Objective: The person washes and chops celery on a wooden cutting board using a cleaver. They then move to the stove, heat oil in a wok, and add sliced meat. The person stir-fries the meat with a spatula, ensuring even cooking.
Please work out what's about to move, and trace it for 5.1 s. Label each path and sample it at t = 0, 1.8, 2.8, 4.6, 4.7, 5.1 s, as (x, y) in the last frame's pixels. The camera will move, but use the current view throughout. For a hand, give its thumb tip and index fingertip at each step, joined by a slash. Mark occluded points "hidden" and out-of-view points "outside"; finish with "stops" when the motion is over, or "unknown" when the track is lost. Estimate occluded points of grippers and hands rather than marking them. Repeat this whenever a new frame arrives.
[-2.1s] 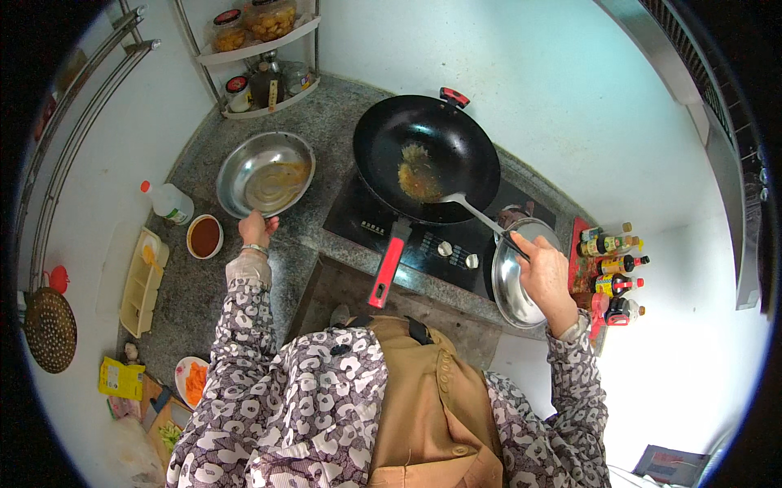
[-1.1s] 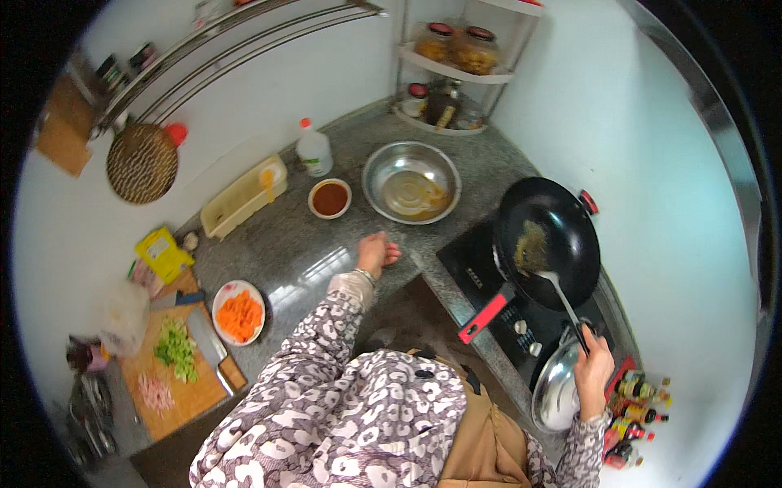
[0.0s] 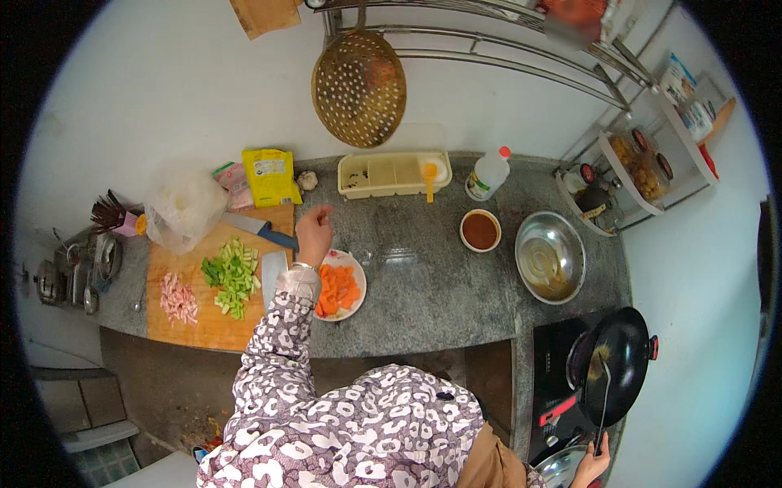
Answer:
metal spatula: (605, 400) (611, 391) (607, 394) (593, 363) (593, 363) hidden
cream plastic seasoning box: (393, 174) (393, 174) (401, 200) (412, 213) (408, 214) (383, 212)
left hand: (325, 219)/(328, 211) (338, 212)/(333, 209) (334, 219)/(327, 217) (341, 213)/(345, 209) (342, 228)/(344, 223) (354, 242)/(342, 235)
right hand: (590, 445)/(606, 432) (599, 455)/(614, 436) (587, 447)/(604, 434) (552, 376)/(550, 363) (506, 343)/(500, 331) (371, 229)/(361, 218)

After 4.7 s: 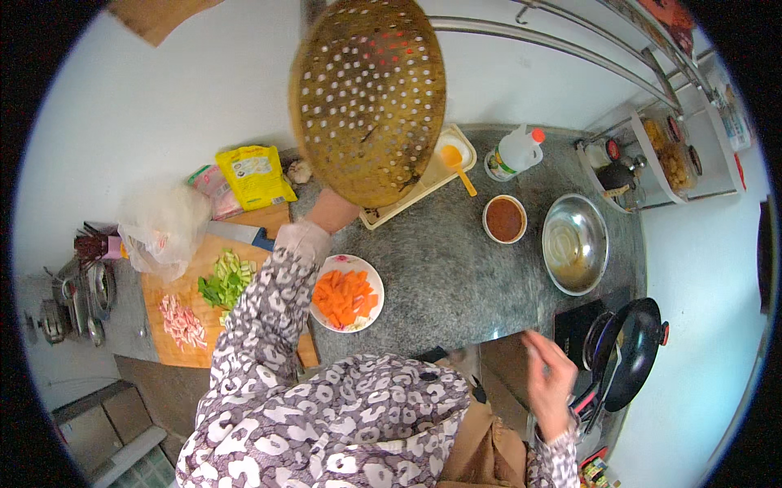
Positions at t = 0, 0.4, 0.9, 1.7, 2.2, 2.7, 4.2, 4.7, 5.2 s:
metal spatula: (610, 381) hidden hidden hidden hidden hidden (562, 454) hidden hidden
cream plastic seasoning box: (425, 179) (397, 181) (403, 175) (402, 177) (386, 187) (355, 173) stops
left hand: (353, 201)/(355, 194) (369, 219)/(355, 211) (371, 218)/(366, 213) (364, 215)/(374, 213) (356, 222)/(370, 218) (377, 255)/(380, 256) (527, 403)/(519, 411) (237, 324)/(228, 317) (198, 263)/(194, 256)
right hand: (537, 348)/(532, 334) (389, 205)/(377, 193) (377, 215)/(376, 208) (380, 213)/(383, 211) (373, 220)/(373, 224) (361, 271)/(363, 266) (537, 482)/(555, 474) outside (281, 326)/(286, 307)

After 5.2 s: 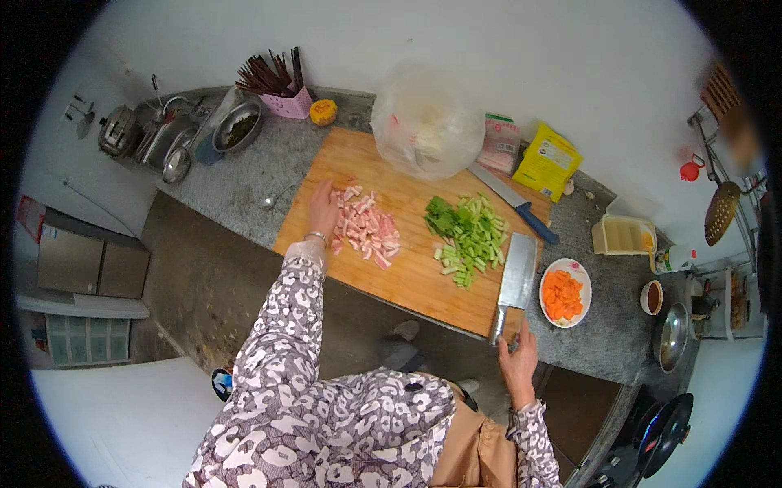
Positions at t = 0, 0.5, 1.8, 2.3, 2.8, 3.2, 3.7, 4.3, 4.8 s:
steel cleaver: (517, 274) (525, 269) (380, 245) (401, 233) (577, 300) (658, 424) (671, 446) (673, 463) (668, 421)
sliced raw meat: (364, 224) (364, 224) (374, 203) (409, 177) (634, 276) (694, 415) (682, 436) (675, 437) hidden
left hand: (338, 194)/(333, 180) (352, 198)/(353, 189) (383, 218)/(371, 192) (417, 199)/(407, 169) (627, 295)/(640, 273) (687, 428)/(700, 412) (679, 442)/(679, 435) (697, 410)/(691, 416) (560, 329)/(559, 341)
right hand: (505, 344)/(525, 323) (509, 324)/(530, 301) (374, 258)/(372, 263) (391, 249)/(385, 246) (575, 319)/(568, 320) (655, 424)/(648, 424) (662, 449)/(657, 452) (659, 469)/(657, 468) (645, 450)/(642, 448)

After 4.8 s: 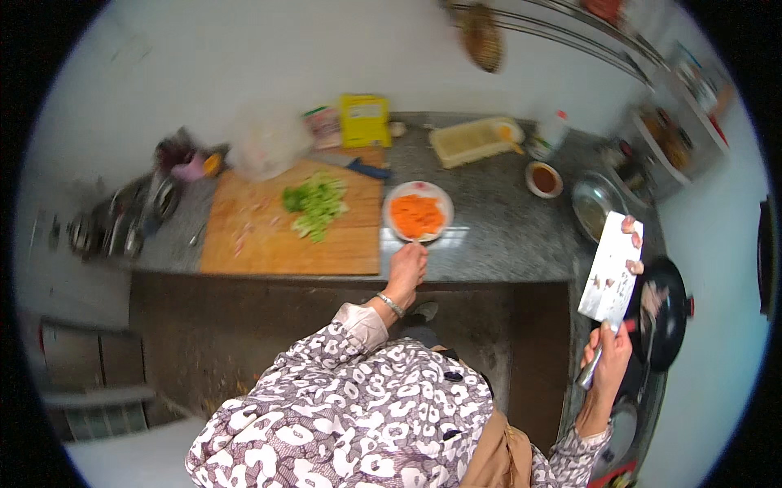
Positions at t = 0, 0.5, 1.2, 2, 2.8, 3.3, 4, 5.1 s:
steel cleaver: (611, 271) (303, 236) (260, 239) (256, 230) (238, 247) (231, 245) (243, 232) (666, 333)
left hand: (416, 242)/(422, 253) (264, 232)/(265, 229) (284, 231)/(283, 225) (243, 233)/(246, 227) (245, 238)/(240, 230) (230, 230)/(230, 220) (239, 236)/(239, 232) (642, 320)/(674, 301)
right hand: (604, 320)/(599, 320) (351, 281)/(354, 286) (298, 284)/(300, 287) (289, 264)/(292, 269) (265, 276)/(268, 282) (257, 274)/(259, 278) (281, 274)/(281, 278) (628, 345)/(621, 349)

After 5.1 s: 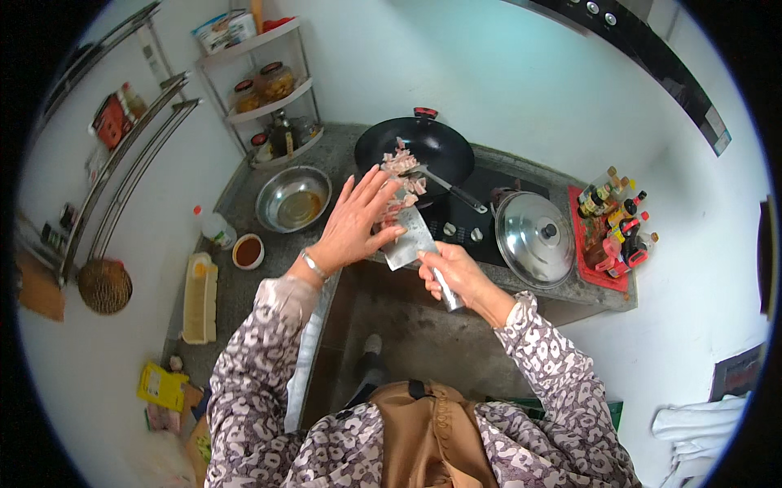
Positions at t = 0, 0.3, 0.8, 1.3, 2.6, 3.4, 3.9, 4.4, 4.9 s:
steel cleaver: (407, 237) (429, 182) (431, 173) (427, 174) (246, 381) outside outside outside hidden
left hand: (399, 228)/(398, 180) (428, 181)/(428, 139) (425, 158)/(423, 139) (415, 157)/(414, 138) (327, 392)/(317, 383) (265, 486)/(270, 487) (288, 481)/(297, 480) (339, 395)/(310, 384) (340, 309)/(325, 293)
right hand: (420, 250)/(421, 259) (438, 205)/(439, 213) (444, 204)/(442, 212) (442, 206)/(440, 214) (294, 381)/(293, 383) (300, 447)/(304, 447) (320, 442)/(320, 441) (494, 242)/(497, 223) (472, 211)/(469, 189)

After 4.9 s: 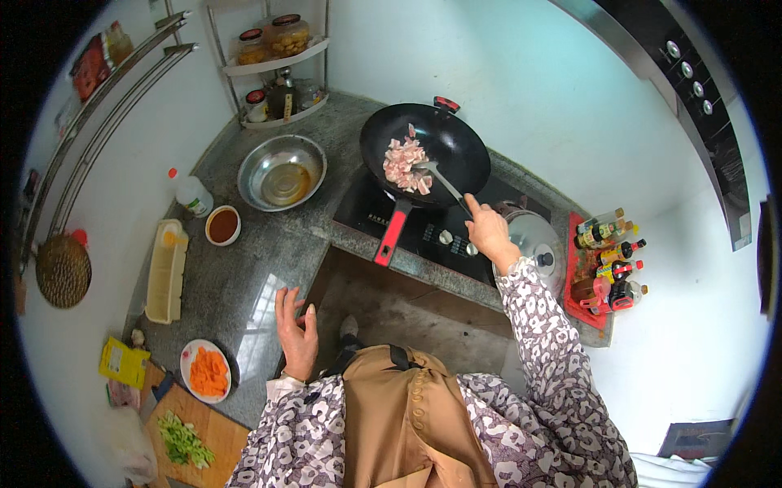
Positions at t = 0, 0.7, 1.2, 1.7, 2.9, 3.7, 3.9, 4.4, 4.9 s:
metal spatula: (451, 189) (441, 174) (450, 158) (478, 188) (466, 181) (484, 188) (464, 189) (444, 146) (486, 184)
left hand: (312, 309)/(297, 289) (321, 265)/(318, 252) (313, 284)/(308, 272) (323, 277)/(320, 266) (324, 279)/(320, 268) (323, 282)/(319, 272) (326, 281)/(322, 270) (308, 293)/(303, 283) (327, 281)/(324, 270)
right hand: (470, 223)/(472, 198) (470, 205)/(468, 190) (471, 184)/(469, 170) (514, 213)/(507, 199) (498, 207)/(493, 192) (530, 216)/(524, 201) (498, 214)/(493, 200) (468, 169)/(465, 157) (525, 209)/(518, 194)

